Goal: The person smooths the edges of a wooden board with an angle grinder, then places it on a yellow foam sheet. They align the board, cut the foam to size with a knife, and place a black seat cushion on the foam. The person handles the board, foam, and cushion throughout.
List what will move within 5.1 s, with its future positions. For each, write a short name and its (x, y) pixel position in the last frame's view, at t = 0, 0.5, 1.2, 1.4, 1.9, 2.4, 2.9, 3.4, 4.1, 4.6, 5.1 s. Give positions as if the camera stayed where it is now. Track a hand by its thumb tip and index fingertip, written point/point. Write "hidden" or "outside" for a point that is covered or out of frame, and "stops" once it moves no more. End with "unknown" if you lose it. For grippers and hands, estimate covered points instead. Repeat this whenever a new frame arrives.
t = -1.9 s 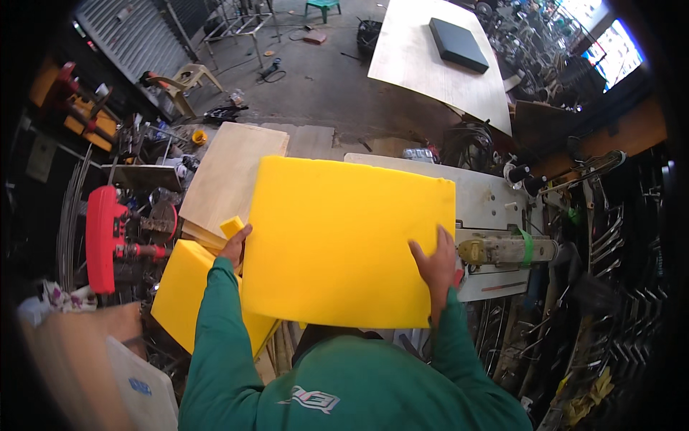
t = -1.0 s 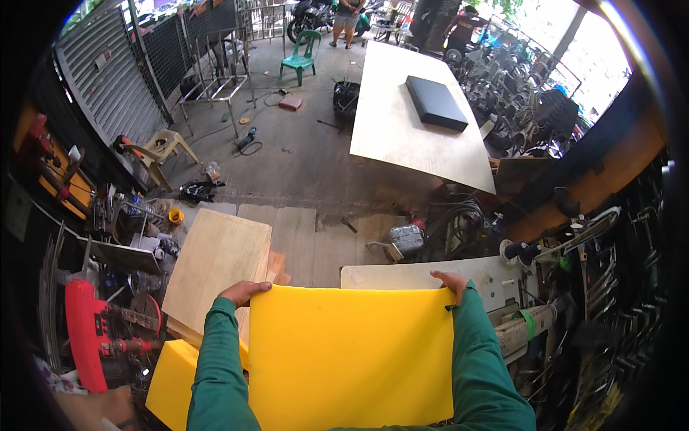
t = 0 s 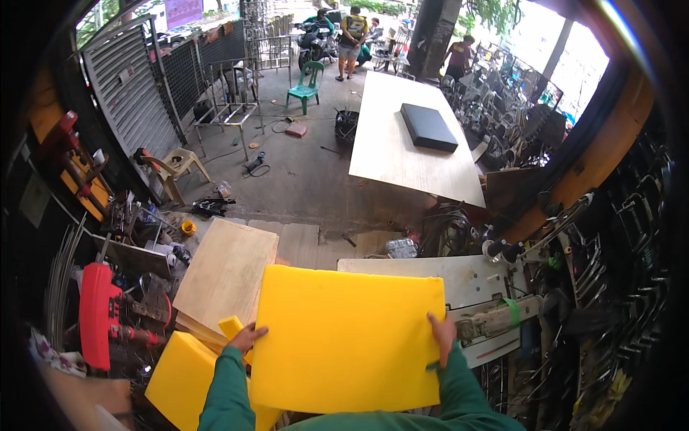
large yellow foam slab: (349, 338) (342, 364) (338, 369) (340, 370) (370, 356) (350, 356) stops
left hand: (266, 328)/(265, 323) (263, 372)/(265, 367) (268, 367)/(262, 367) (265, 367)/(268, 359) (263, 365)/(273, 366) (402, 276)/(401, 252) outside outside outside outside outside
right hand: (430, 315)/(442, 313) (442, 378)/(428, 371) (439, 362)/(430, 360) (441, 364)/(427, 363) (433, 367)/(425, 366) outside outside outside outside outside unknown

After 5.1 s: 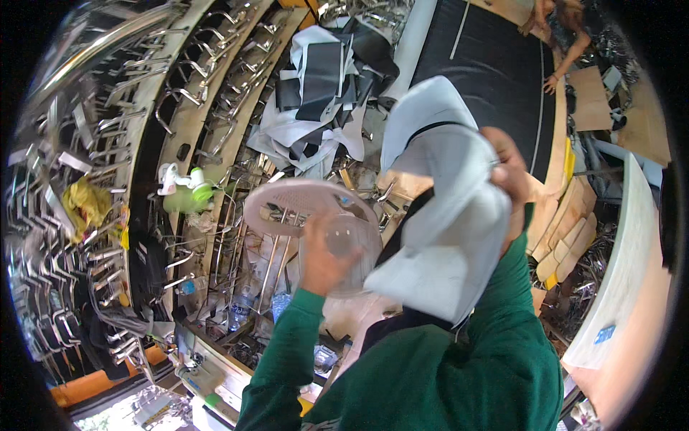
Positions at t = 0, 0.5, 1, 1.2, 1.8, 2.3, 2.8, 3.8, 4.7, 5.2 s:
black and grey vinyl seat cover: (447, 199) (270, 392) outside hidden outside outside outside outside outside outside
left hand: (357, 249)/(332, 214) outside/(219, 423) unknown
right hand: (497, 173)/(472, 146) outside unknown

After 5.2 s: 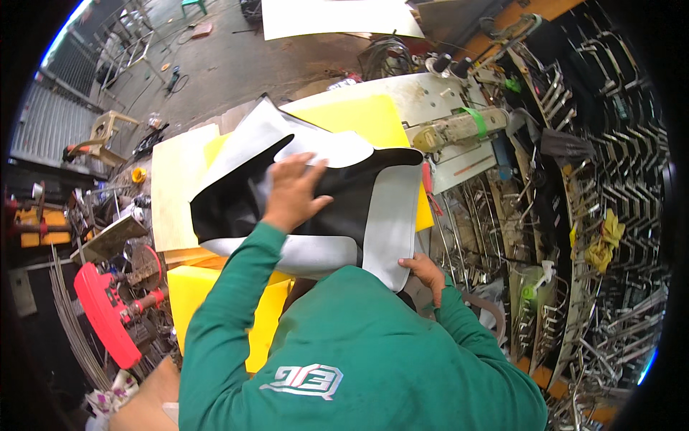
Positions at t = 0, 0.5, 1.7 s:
black and grey vinyl seat cover: (312, 199) (336, 187) (318, 181)
left hand: (323, 200)/(323, 166) (373, 108)/(370, 102) (351, 162)/(348, 139)
right hand: (400, 261)/(395, 258) (399, 266)/(393, 260) (365, 122)/(383, 94)

